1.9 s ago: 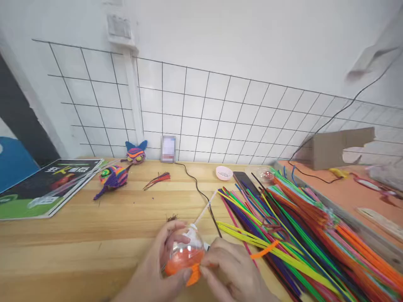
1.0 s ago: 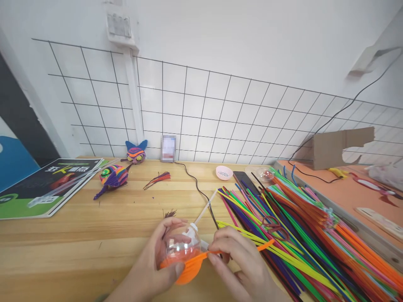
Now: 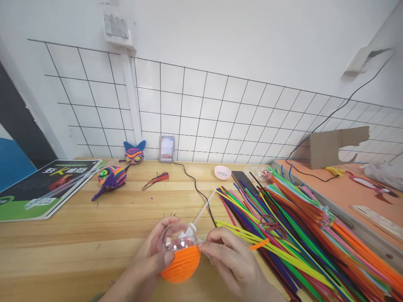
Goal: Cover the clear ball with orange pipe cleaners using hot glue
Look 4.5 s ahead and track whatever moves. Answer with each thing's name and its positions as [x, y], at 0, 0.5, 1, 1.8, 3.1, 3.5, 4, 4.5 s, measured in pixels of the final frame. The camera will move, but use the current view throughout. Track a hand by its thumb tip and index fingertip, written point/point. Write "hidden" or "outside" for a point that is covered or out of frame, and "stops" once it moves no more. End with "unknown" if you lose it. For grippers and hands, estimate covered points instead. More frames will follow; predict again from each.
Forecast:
orange pipe cleaner: [256, 246] [254, 247] [254, 247] [219, 241] [225, 239] [226, 240] [227, 240] [224, 235]
left hand: [171, 250]/[177, 221] [170, 247]/[176, 222] [170, 241]/[177, 220] [171, 248]/[177, 221] [186, 263]/[178, 225] [178, 259]/[181, 222] [188, 253]/[178, 218] [181, 245]/[177, 216]
right hand: [215, 252]/[198, 250] [213, 253]/[196, 247] [214, 253]/[195, 244] [211, 254]/[197, 242] [192, 262]/[182, 233] [194, 255]/[183, 229] [197, 252]/[190, 222] [206, 242]/[189, 227]

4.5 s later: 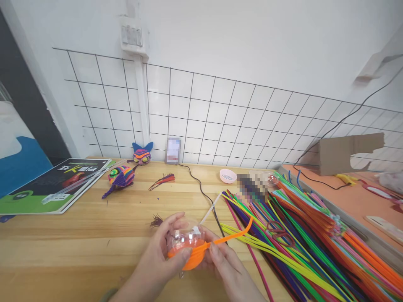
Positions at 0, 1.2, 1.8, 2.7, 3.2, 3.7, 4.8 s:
clear ball partly wrapped in orange: [186, 246] [156, 212] [158, 214] [161, 215] [161, 216] [170, 226] [173, 236]
orange pipe cleaner: [230, 237] [192, 184] [201, 199] [201, 202] [199, 200] [216, 202] [236, 223]
white hot glue gun: [195, 235] [192, 234] [224, 225] [198, 263] [199, 252] [227, 234] [225, 239]
left hand: [189, 245]/[184, 216] [148, 200]/[155, 191] [163, 213]/[155, 193] [166, 217]/[160, 197] [166, 214]/[160, 198] [163, 212]/[168, 203] [167, 221]/[175, 208]
right hand: [213, 244]/[195, 228] [203, 238]/[203, 249] [226, 236]/[221, 249] [201, 247]/[216, 269] [199, 256]/[203, 257] [225, 237]/[217, 249] [223, 251]/[220, 256]

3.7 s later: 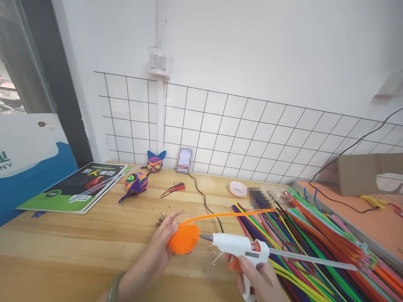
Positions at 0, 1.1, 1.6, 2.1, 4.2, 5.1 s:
clear ball partly wrapped in orange: [183, 236] [187, 246] [188, 247] [189, 247] [187, 247] [179, 229]
orange pipe cleaner: [229, 215] [250, 239] [251, 240] [247, 238] [246, 238] [213, 211]
white hot glue gun: [241, 249] [240, 254] [240, 255] hidden [243, 255] [210, 282]
left hand: [178, 220]/[181, 212] [182, 229]/[188, 217] [183, 231]/[190, 218] [183, 234]/[191, 218] [181, 233]/[189, 218] [173, 219]/[174, 205]
right hand: [240, 253]/[230, 265] [238, 268]/[233, 272] [238, 268]/[237, 280] unknown

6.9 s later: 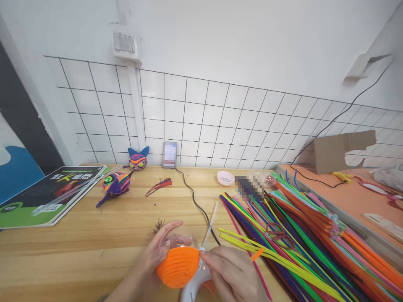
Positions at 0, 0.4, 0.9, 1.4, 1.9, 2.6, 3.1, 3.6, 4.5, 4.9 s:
clear ball partly wrapped in orange: [179, 262] [179, 264] [178, 265] [179, 265] [188, 261] [197, 270] [193, 268] [192, 265] [187, 266] [187, 266]
orange pipe cleaner: [254, 257] [254, 258] [252, 263] [250, 264] [242, 263] [248, 261] stops
left hand: [167, 246]/[179, 225] [167, 243]/[182, 226] [163, 237]/[183, 230] [162, 242]/[181, 221] [173, 262]/[180, 225] [177, 285]/[181, 229] [178, 268]/[185, 228] [178, 259]/[186, 229] [182, 256]/[185, 233] [180, 257]/[186, 230]
right hand: [214, 265]/[200, 258] [214, 264]/[200, 258] [211, 268]/[198, 259] [203, 282]/[198, 255] [199, 276]/[205, 248] [204, 253]/[201, 243] [201, 275]/[201, 258] [195, 271]/[198, 262] [196, 275]/[195, 254] [198, 274]/[194, 254]

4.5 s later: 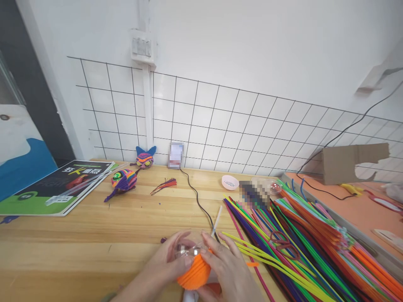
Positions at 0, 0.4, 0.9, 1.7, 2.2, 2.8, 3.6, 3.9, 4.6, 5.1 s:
clear ball partly wrapped in orange: [192, 265] [192, 265] [194, 263] [188, 268] [191, 276] [190, 275] [190, 269] [190, 269] [190, 271] [187, 261]
orange pipe cleaner: [251, 264] [251, 264] [251, 264] [249, 252] [253, 252] hidden hidden hidden hidden hidden
left hand: [187, 255]/[189, 234] [186, 256]/[190, 230] [183, 245]/[189, 226] [188, 255]/[190, 229] [188, 265]/[195, 239] [182, 264]/[193, 237] [184, 273]/[194, 235] [189, 281]/[190, 236] [186, 246]/[198, 243] [181, 234]/[193, 243]
right hand: [202, 274]/[201, 254] [203, 274]/[200, 254] [202, 275]/[204, 250] [202, 290]/[205, 252] [220, 262]/[207, 256] [215, 262]/[205, 259] [216, 260]/[205, 255] [216, 264]/[205, 253] [211, 262]/[202, 243] [212, 259]/[199, 247]

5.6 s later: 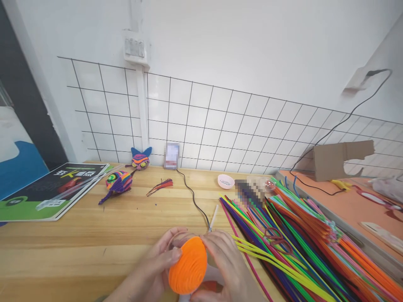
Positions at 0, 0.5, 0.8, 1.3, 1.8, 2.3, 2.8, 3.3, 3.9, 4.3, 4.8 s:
clear ball partly wrapped in orange: [187, 263] [186, 270] [185, 271] [184, 270] [179, 252] [168, 233] [166, 235] [168, 243] [173, 250] stops
orange pipe cleaner: hidden hidden hidden hidden [204, 210] [191, 199] [191, 200] [201, 214] [206, 223] stops
white hot glue gun: [210, 275] [210, 275] [210, 275] [210, 275] [210, 275] [198, 276] [225, 252] [220, 250] [218, 251] [216, 254] [215, 253]
left hand: [180, 249]/[186, 232] [179, 242]/[189, 238] [181, 259]/[185, 239] [184, 258]/[188, 238] [176, 245]/[177, 224] [162, 226]/[168, 211] [160, 231]/[168, 212] [163, 239]/[173, 216] [169, 248]/[178, 222] stops
right hand: [190, 296]/[197, 246] [188, 290]/[201, 248] [189, 291]/[198, 252] [187, 296]/[197, 249] [211, 286]/[215, 265] [209, 298]/[212, 283] [215, 269]/[212, 257] [216, 260]/[210, 255] [214, 261]/[215, 266] [212, 265]/[216, 272] [212, 264]/[215, 269]

